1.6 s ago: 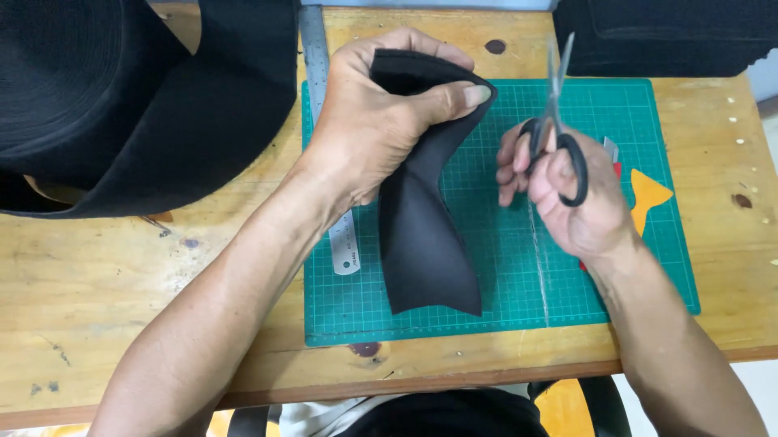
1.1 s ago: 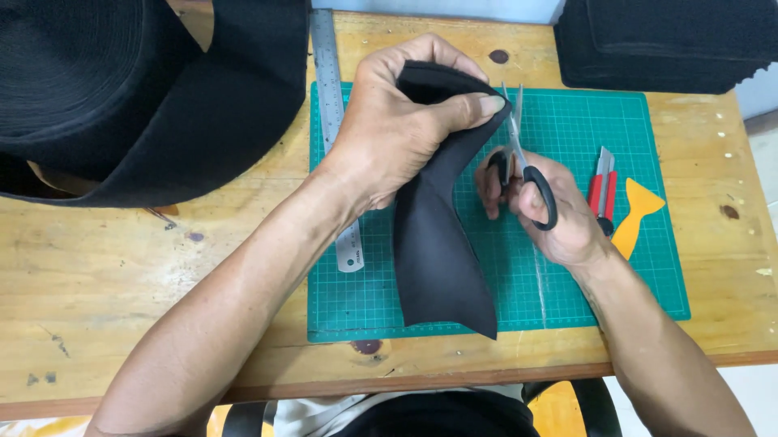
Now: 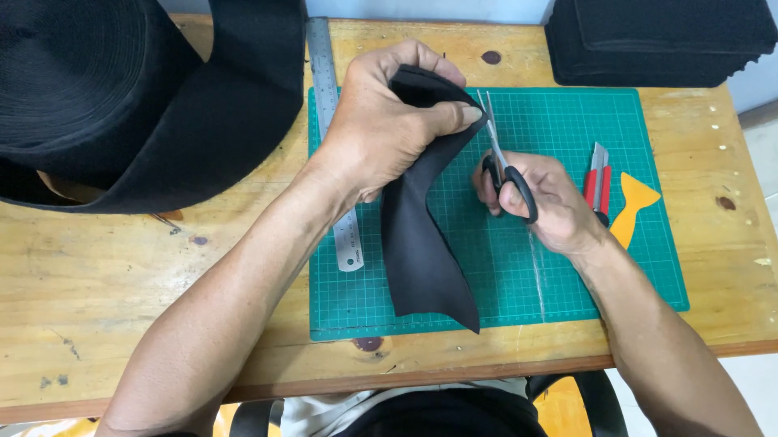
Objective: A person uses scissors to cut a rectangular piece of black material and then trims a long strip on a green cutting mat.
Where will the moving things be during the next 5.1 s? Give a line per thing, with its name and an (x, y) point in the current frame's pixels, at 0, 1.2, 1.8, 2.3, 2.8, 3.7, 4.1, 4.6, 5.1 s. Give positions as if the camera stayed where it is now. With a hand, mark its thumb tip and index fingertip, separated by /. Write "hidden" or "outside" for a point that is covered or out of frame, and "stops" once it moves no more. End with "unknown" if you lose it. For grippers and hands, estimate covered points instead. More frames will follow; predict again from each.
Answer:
black rectangular fabric piece: (410, 209) (398, 198) (465, 197) (452, 191) (329, 216) (468, 197) (477, 199) (482, 207) (478, 206)
black-handled scissors: (500, 158) (508, 146) (563, 102) (574, 101) (571, 99) (575, 98) (522, 143) stops
left hand: (477, 112)/(457, 87) (469, 111)/(447, 89) (490, 97)/(458, 114) (462, 68)/(461, 79) (405, 42)/(396, 137) (491, 100)/(472, 79) (492, 87)/(481, 104) (493, 90)/(488, 95) (496, 89)/(485, 102)
right hand: (502, 193)/(486, 204) (496, 178)/(501, 197) (528, 143)/(554, 108) (546, 135)/(546, 112) (541, 135)/(544, 111) (560, 129)/(533, 132) (514, 170)/(475, 141) (508, 171)/(485, 155) (503, 161)/(477, 144)

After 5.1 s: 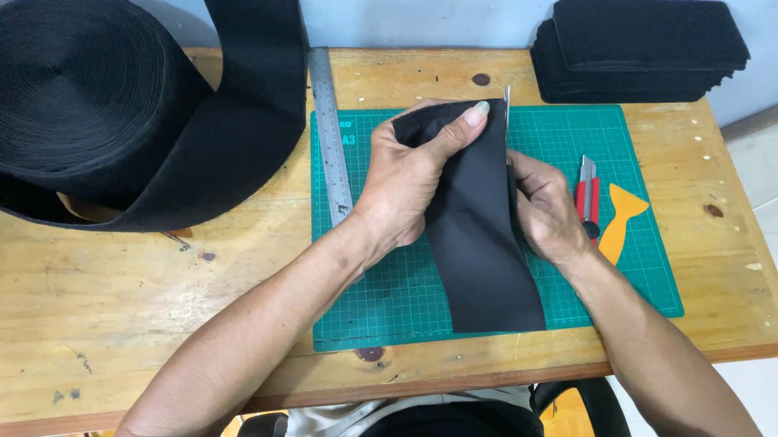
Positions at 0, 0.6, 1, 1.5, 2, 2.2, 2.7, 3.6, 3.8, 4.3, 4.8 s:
left hand: (483, 112)/(474, 123) (478, 112)/(462, 133) (481, 118)/(470, 133) (479, 115)/(465, 137) (480, 118)/(467, 135) (478, 116)/(465, 137) (477, 115)/(462, 133) (479, 118)/(463, 134) (478, 117)/(459, 136) (479, 119)/(463, 136) (477, 115)/(465, 120)
right hand: (495, 176)/(471, 161) (496, 177)/(469, 162) (500, 180)/(470, 158) (495, 181)/(473, 173) (500, 181)/(470, 162) (496, 178)/(470, 158) (493, 175)/(469, 169) (497, 182)/(490, 194) (493, 181)/(492, 199) (510, 188)/(478, 183) (508, 188)/(486, 194)

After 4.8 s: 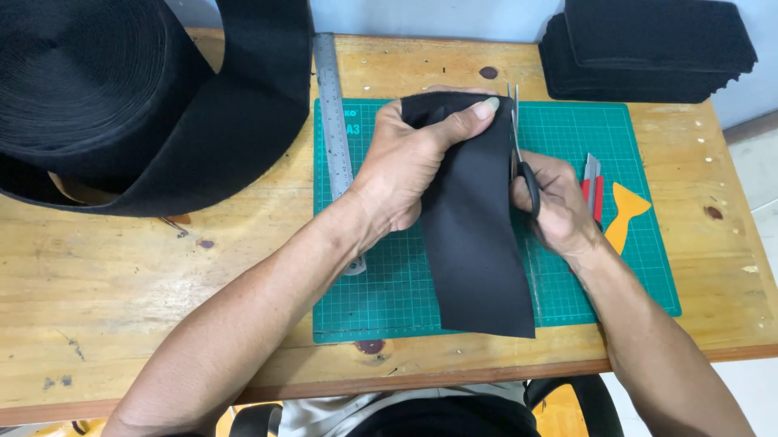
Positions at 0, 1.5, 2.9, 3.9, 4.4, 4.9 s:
black rectangular fabric piece: (470, 215) (467, 203) (454, 307) (438, 216) (466, 211) (462, 191)
black-handled scissors: (519, 155) (618, 110) (516, 135) (545, 135) (572, 112) (578, 109)
left hand: (491, 106)/(477, 111) (493, 109)/(481, 110) (483, 197)/(478, 162) (471, 149)/(468, 131) (488, 111)/(502, 140) (475, 124)/(482, 75)
right hand: (517, 182)/(493, 189) (581, 147)/(576, 116) (493, 155)/(525, 127) (516, 172)/(535, 124) (522, 148)/(588, 111) (534, 144)/(578, 114)

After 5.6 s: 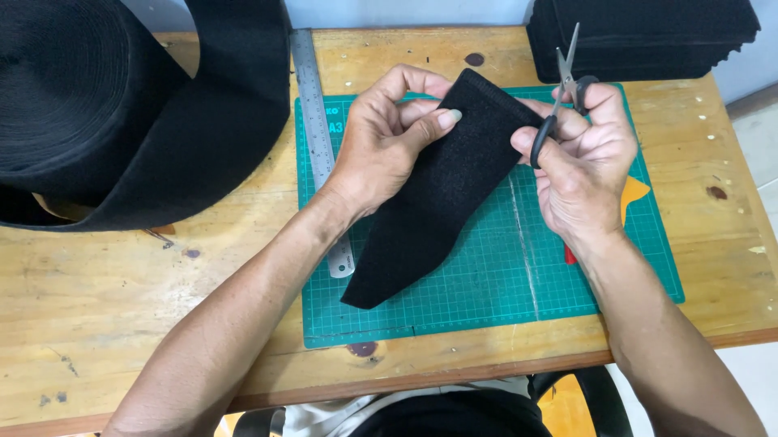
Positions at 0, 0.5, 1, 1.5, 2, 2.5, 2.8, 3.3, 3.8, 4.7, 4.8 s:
black rectangular fabric piece: (446, 191) (455, 220) (481, 176) (453, 177) (447, 201) (449, 200) (435, 219) (444, 232) (454, 122) (375, 104) (372, 105)
black-handled scissors: (564, 95) (597, 110) (574, 106) (523, 126) (504, 139) (508, 133) (528, 117) (514, 127) (578, 95) (531, 119) (528, 120)
left hand: (454, 118)/(447, 94) (495, 142)/(498, 124) (493, 137)/(420, 53) (464, 110)/(446, 87) (465, 103)/(450, 94) (468, 110)/(454, 98) (478, 167)/(458, 104) (474, 179)/(452, 124) (552, 207)/(473, 237) (439, 103)/(426, 88) (501, 133)/(469, 161)
right hand: (518, 135)/(563, 99) (544, 141)/(573, 111) (523, 140)/(557, 110) (505, 159)/(505, 171) (485, 159)/(463, 148) (486, 157)/(470, 155) (499, 160)/(522, 114) (488, 165)/(523, 126) (532, 126)/(573, 106) (487, 154)/(544, 123) (483, 154)/(537, 123)

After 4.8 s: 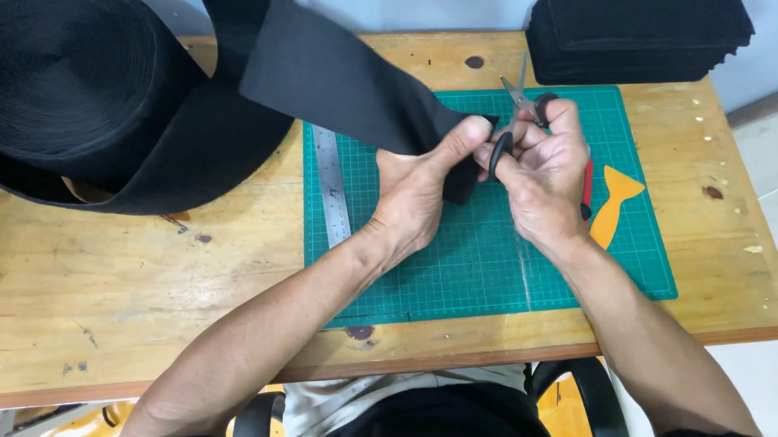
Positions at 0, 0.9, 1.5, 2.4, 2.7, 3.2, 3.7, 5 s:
black rectangular fabric piece: (371, 97) (314, 55) (315, 57) (315, 51) (310, 50) (321, 53) (327, 47) (376, 44)
black-handled scissors: (519, 115) (480, 134) (476, 142) (485, 146) (480, 145) (480, 147) (481, 148) (480, 153)
left hand: (487, 123)/(459, 150) (463, 93)/(433, 71) (455, 103)/(448, 117) (456, 99)/(448, 118) (454, 98)/(450, 113) (458, 100)/(446, 111) (456, 103)/(444, 108) (461, 110)/(441, 100)
right hand: (476, 147)/(527, 118) (460, 163)/(457, 171) (458, 166)/(450, 172) (481, 173)/(464, 190) (463, 171)/(456, 183) (460, 172)/(454, 179) (458, 176)/(455, 183) (469, 186)/(462, 196)

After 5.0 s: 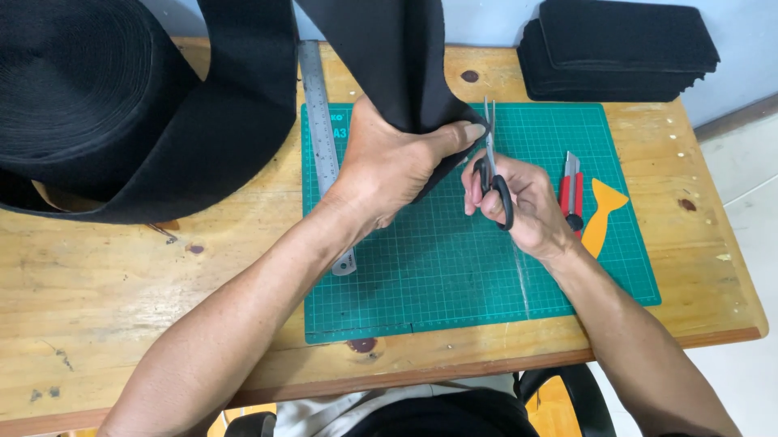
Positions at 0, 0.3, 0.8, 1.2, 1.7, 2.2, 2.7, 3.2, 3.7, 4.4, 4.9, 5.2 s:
black rectangular fabric piece: (395, 55) (399, 54) (404, 58) (402, 58) (392, 55) (387, 54) (392, 60) (405, 69) stops
black-handled scissors: (491, 165) (489, 169) (483, 174) (478, 173) (476, 171) (480, 178) (477, 178) (479, 183) stops
left hand: (478, 123)/(458, 112) (473, 125)/(453, 110) (464, 137)/(440, 139) (458, 136)/(440, 137) (454, 129)/(411, 132) (454, 132)/(431, 114) (453, 142)/(430, 108) (459, 153)/(446, 130) (460, 154)/(447, 136) stops
right hand: (483, 197)/(470, 206) (486, 201)/(472, 208) (481, 204)/(470, 211) (468, 194)/(471, 209) (478, 200)/(479, 215) (479, 206)/(476, 215) (482, 198)/(475, 216) (473, 213)/(479, 217) (496, 206)/(477, 221) (497, 204)/(473, 220) (479, 211)/(475, 222) (502, 210)/(473, 224)

